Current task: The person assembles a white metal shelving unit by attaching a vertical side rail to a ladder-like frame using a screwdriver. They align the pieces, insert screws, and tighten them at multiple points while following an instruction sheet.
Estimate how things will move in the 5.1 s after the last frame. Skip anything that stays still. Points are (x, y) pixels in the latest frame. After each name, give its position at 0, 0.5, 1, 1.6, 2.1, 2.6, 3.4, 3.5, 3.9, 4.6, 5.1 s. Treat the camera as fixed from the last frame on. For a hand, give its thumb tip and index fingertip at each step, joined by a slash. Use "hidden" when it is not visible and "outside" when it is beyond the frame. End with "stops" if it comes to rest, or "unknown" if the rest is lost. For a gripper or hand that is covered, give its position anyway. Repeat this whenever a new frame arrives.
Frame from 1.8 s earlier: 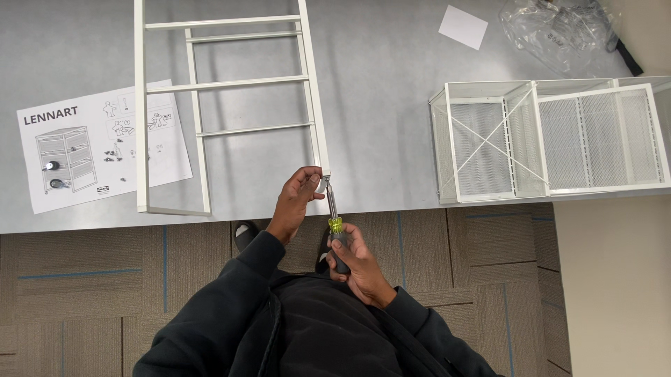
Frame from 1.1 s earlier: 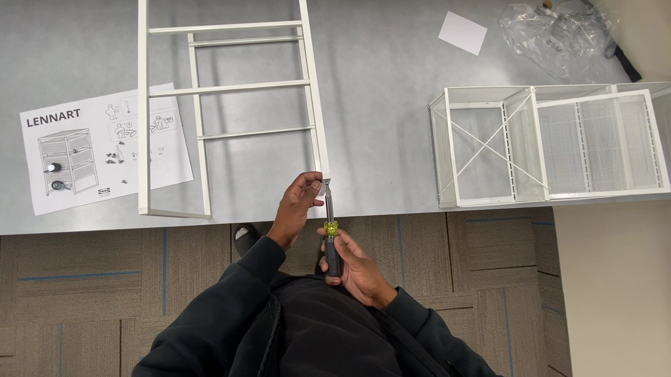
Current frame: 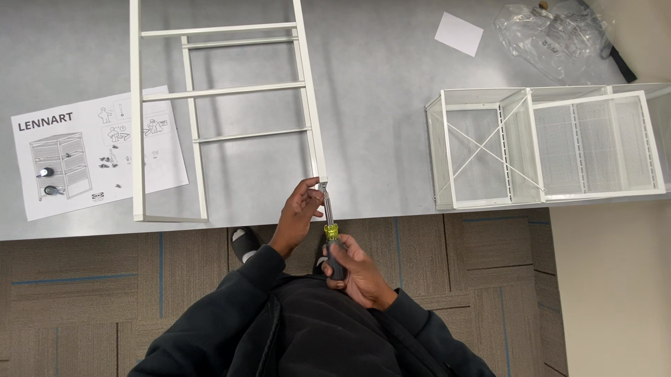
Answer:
screwdriver with black and yellow-green handle: (331, 232) (335, 231) (333, 229) (337, 227) (336, 227) (339, 223) (339, 222) (341, 220) (341, 219) (322, 229) (288, 222)
small metal screw: (324, 185) (325, 183) (326, 181) (325, 180) (326, 180) (327, 177) (327, 174) (327, 173) (329, 170) stops
left hand: (319, 195)/(320, 180) (320, 194)/(321, 179) (320, 193)/(322, 177) (322, 194)/(321, 176) (322, 194)/(320, 176) (325, 194)/(321, 175) (325, 192)/(322, 174) (326, 191)/(323, 173) (326, 191)/(322, 172) (287, 235)/(290, 230) (187, 218)/(191, 215)
right hand: (334, 245)/(330, 242) (337, 242)/(331, 243) (339, 239)/(330, 243) (349, 230)/(329, 245) (348, 230)/(329, 245) (352, 228)/(331, 243) (351, 223)/(334, 235) (345, 230)/(341, 233) (354, 218)/(334, 234) (325, 234)/(324, 242) (294, 224)/(288, 236)

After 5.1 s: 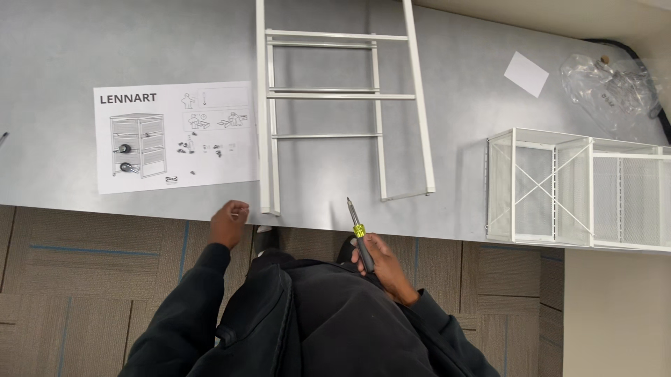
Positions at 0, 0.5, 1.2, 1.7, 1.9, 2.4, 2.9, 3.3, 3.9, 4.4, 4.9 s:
screwdriver with black and yellow-green handle: (359, 231) (344, 237) (323, 255) (295, 255) (285, 260) (291, 263) (292, 263) (294, 263) (292, 265) (286, 260) (284, 259)
small metal screw: hidden hidden hidden (276, 224) (268, 225) (269, 226) (271, 226) (272, 226) (273, 224) (274, 214) (275, 210)
left hand: (245, 210)/(247, 207) (198, 182)/(199, 174) (219, 187)/(216, 182) (269, 230)/(276, 225) (268, 226)/(275, 224) (265, 223)/(272, 223) (268, 222)/(274, 221) (270, 222)/(275, 221) (272, 223)/(281, 223) (271, 216)/(285, 217) (269, 213)/(285, 213)
right hand: (366, 234)/(355, 244) (350, 243)/(337, 249) (328, 262)/(315, 264) (296, 266)/(297, 265) (282, 270)/(288, 263) (287, 277)/(295, 265) (289, 275)/(296, 264) (289, 274)/(299, 261) (296, 274)/(292, 265) (290, 269)/(285, 257) (283, 270)/(283, 256)

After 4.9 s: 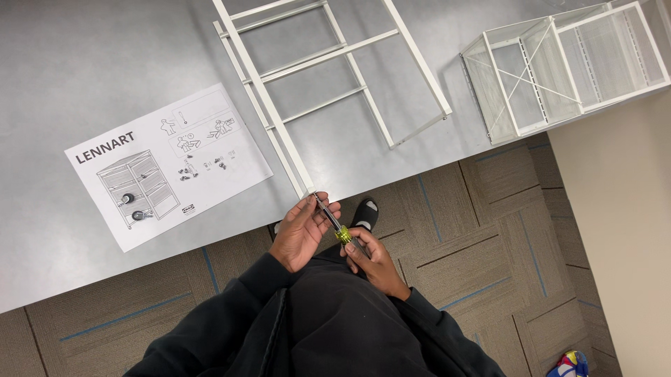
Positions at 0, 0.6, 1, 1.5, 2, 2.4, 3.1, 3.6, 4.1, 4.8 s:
small metal screw: (315, 195) (314, 194) (313, 195) (327, 197) stops
left hand: (312, 199)/(324, 193) (310, 197)/(323, 194) (303, 191)/(304, 187) (317, 192)/(321, 191) (319, 192)/(323, 192) stops
right hand: (348, 244)/(340, 233) (343, 245)/(337, 234) (337, 247)/(335, 234) (345, 254)/(356, 236) (354, 250)/(354, 241) (367, 236)/(350, 238) (362, 242)/(357, 237) (365, 238)/(356, 235) (365, 236)/(355, 234) (359, 244)/(353, 229)

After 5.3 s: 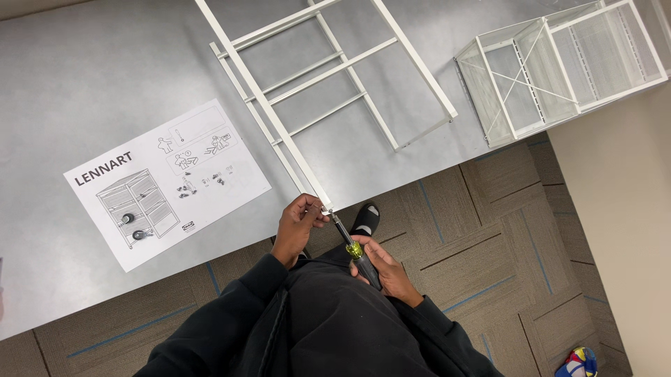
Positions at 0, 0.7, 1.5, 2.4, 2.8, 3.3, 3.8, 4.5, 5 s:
screwdriver with black and yellow-green handle: (354, 250) (353, 250) (354, 250) (379, 220) (371, 217) (367, 242) (366, 242) (359, 205) (338, 214)
white metal shelving frame: (324, 76) (323, 76) (323, 76) (319, 77) (317, 79) (319, 80) (319, 82) (320, 81) (327, 93)
left hand: (319, 202)/(323, 209) (318, 202)/(323, 207) (319, 202)/(323, 208) (316, 204)/(323, 207) (313, 208)/(320, 209) (322, 212)/(324, 204) (315, 216)/(318, 205) (322, 222)/(325, 218) (300, 199)/(289, 206)
right hand: (366, 247)/(351, 238) (357, 253)/(351, 235) (354, 258)/(355, 237) (372, 221)/(366, 227) (361, 221)/(360, 224) (355, 246)/(357, 252) (356, 244)/(354, 252) (340, 204)/(338, 202) (317, 215)/(325, 215)

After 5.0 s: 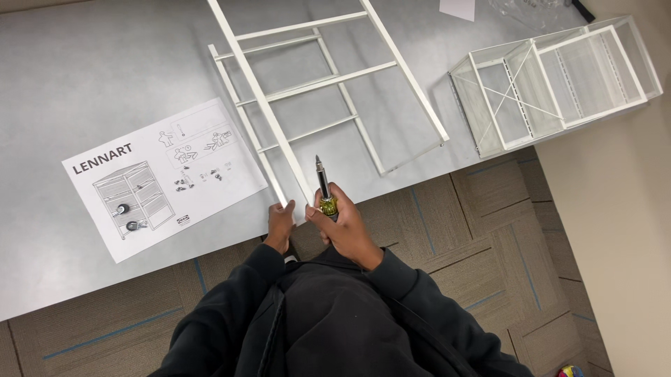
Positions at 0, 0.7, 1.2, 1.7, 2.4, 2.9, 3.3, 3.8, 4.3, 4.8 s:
screwdriver with black and yellow-green handle: (328, 206) (485, 149) (512, 154) (471, 172) (467, 161) (462, 150) (465, 143) (476, 146) (433, 202) (402, 243)
white metal shelving frame: (323, 92) (369, 69) (414, 50) (383, 74) (378, 68) (363, 65) (354, 69) stops
left hand: (292, 198)/(282, 206) (296, 164)/(308, 185) (352, 143)/(358, 160) (436, 138)/(434, 149) (488, 138)/(461, 125) (449, 128)/(437, 113) (367, 128)/(361, 111) (284, 161)/(279, 154) (229, 190)/(220, 182) (230, 184)/(229, 182)
right hand: (308, 207)/(316, 207) (469, 146)/(459, 126) (503, 148)/(486, 135) (464, 165)/(448, 160) (463, 151)/(452, 155) (449, 146)/(443, 143) (456, 136)/(447, 134) (464, 134)/(466, 131) (421, 199)/(427, 192) (391, 246)/(396, 234)

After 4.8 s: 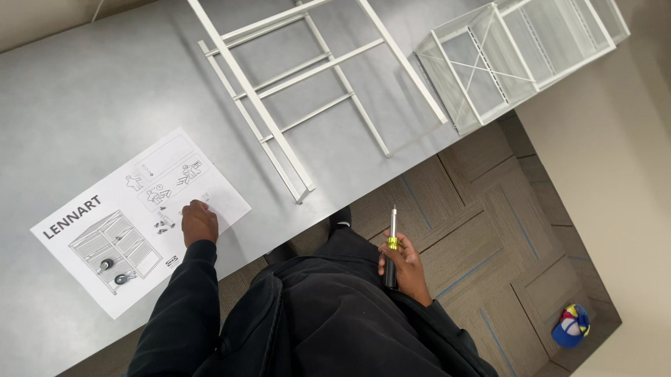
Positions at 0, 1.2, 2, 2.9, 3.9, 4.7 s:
screwdriver with black and yellow-green handle: (392, 243) (362, 247) (380, 253) (338, 233) (333, 228) (336, 224)
small metal screw: hidden (326, 217) (339, 230) (310, 195) stops
left hand: (210, 210)/(208, 208) (322, 212)/(328, 210) (339, 228)/(340, 223) (310, 197)/(316, 191) (299, 191)/(307, 179) (322, 201)/(308, 178)
right hand: (382, 248)/(385, 234) (358, 253)/(351, 231) (372, 260)/(360, 238) (339, 235)/(328, 237) (327, 234)/(319, 229) (341, 227)/(334, 231)

